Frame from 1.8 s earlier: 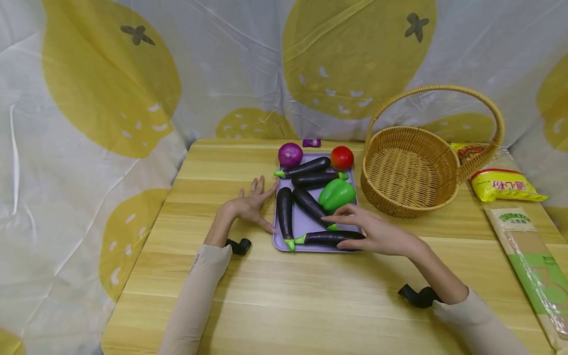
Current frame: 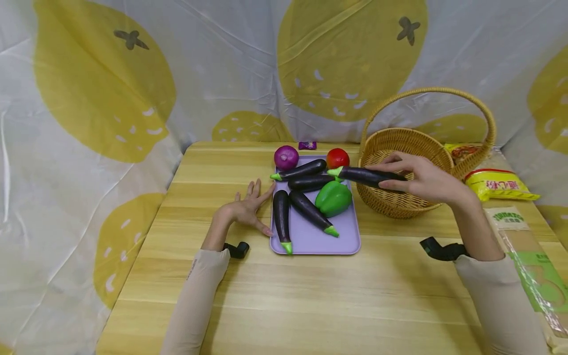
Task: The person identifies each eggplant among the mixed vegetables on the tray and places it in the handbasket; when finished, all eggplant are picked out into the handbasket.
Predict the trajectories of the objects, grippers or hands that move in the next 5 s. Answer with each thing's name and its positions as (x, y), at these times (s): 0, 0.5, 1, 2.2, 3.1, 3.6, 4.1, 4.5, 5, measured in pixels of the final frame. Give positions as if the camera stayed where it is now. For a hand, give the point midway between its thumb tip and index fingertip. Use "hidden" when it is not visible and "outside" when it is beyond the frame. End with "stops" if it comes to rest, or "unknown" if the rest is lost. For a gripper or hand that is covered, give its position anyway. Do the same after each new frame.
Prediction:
dark purple eggplant: (369, 177) (398, 154) (407, 158) (405, 157) (409, 165) stops
right hand: (369, 178) (395, 153) (401, 154) (400, 155) (392, 143) (356, 166) (293, 203) (274, 212) (271, 209)

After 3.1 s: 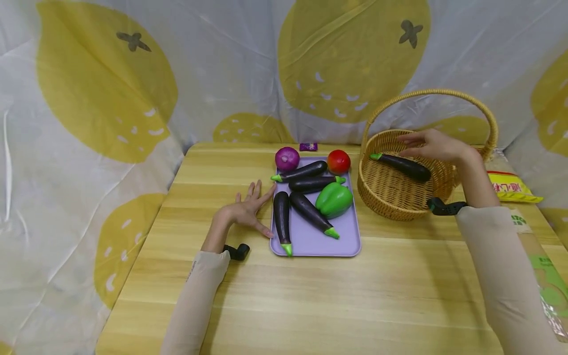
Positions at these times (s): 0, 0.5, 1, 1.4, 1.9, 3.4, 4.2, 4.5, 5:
dark purple eggplant: (282, 221) (282, 221) (282, 221) (282, 221) (281, 221) (333, 181) (392, 170) (402, 173) (400, 170)
right hand: (393, 145) (356, 167) (292, 204) (274, 213) (270, 210) (322, 173) (380, 162) (386, 165) (385, 163)

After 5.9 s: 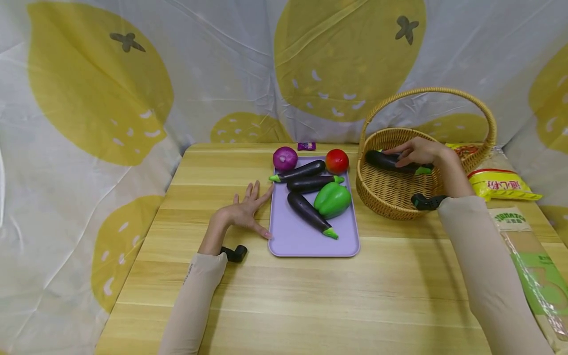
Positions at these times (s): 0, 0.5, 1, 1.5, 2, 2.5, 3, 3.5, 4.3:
right hand: (385, 158) (387, 160) (390, 159) (387, 160) (375, 161) (318, 188) (286, 202) stops

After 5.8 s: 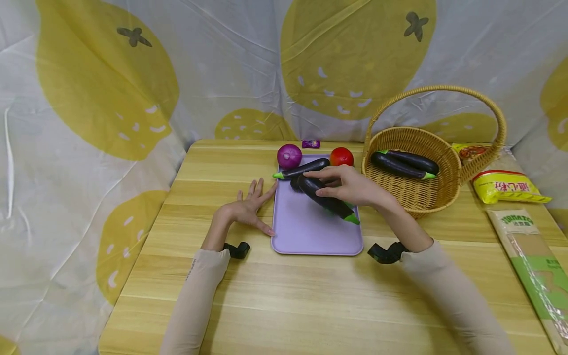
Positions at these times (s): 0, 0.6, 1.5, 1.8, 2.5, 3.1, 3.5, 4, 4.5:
dark purple eggplant: (327, 198) (376, 163) (407, 169) (403, 170) (400, 172) (400, 171) (401, 180) stops
right hand: (304, 185) (356, 148) (385, 159) (377, 163) (376, 168) (377, 169) (378, 167) (360, 161) (315, 165)

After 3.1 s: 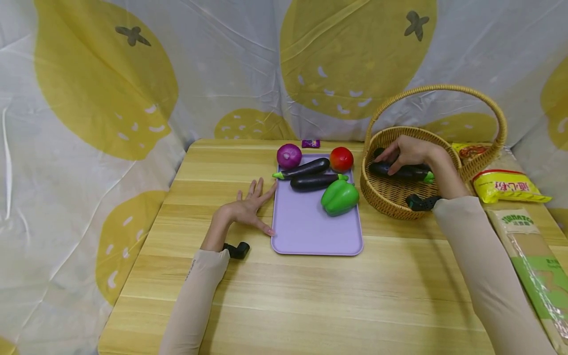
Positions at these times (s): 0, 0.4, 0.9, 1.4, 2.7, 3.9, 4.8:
dark purple eggplant: (317, 182) (317, 182) (317, 182) (317, 182) (305, 182) (309, 169) (396, 166)
right hand: (377, 169) (378, 167) (360, 161) (315, 165) (294, 182) (292, 168) (372, 156)

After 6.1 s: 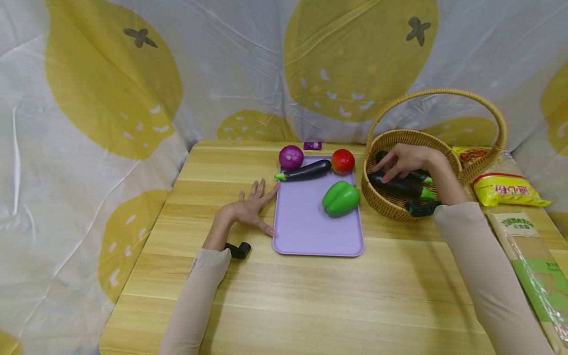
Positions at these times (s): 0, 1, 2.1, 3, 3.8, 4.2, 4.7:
dark purple eggplant: (306, 172) (306, 172) (303, 172) (306, 174) (317, 157) (362, 157) (405, 167)
right hand: (371, 176) (365, 172) (305, 169) (303, 172) (318, 156) (366, 159) (400, 167)

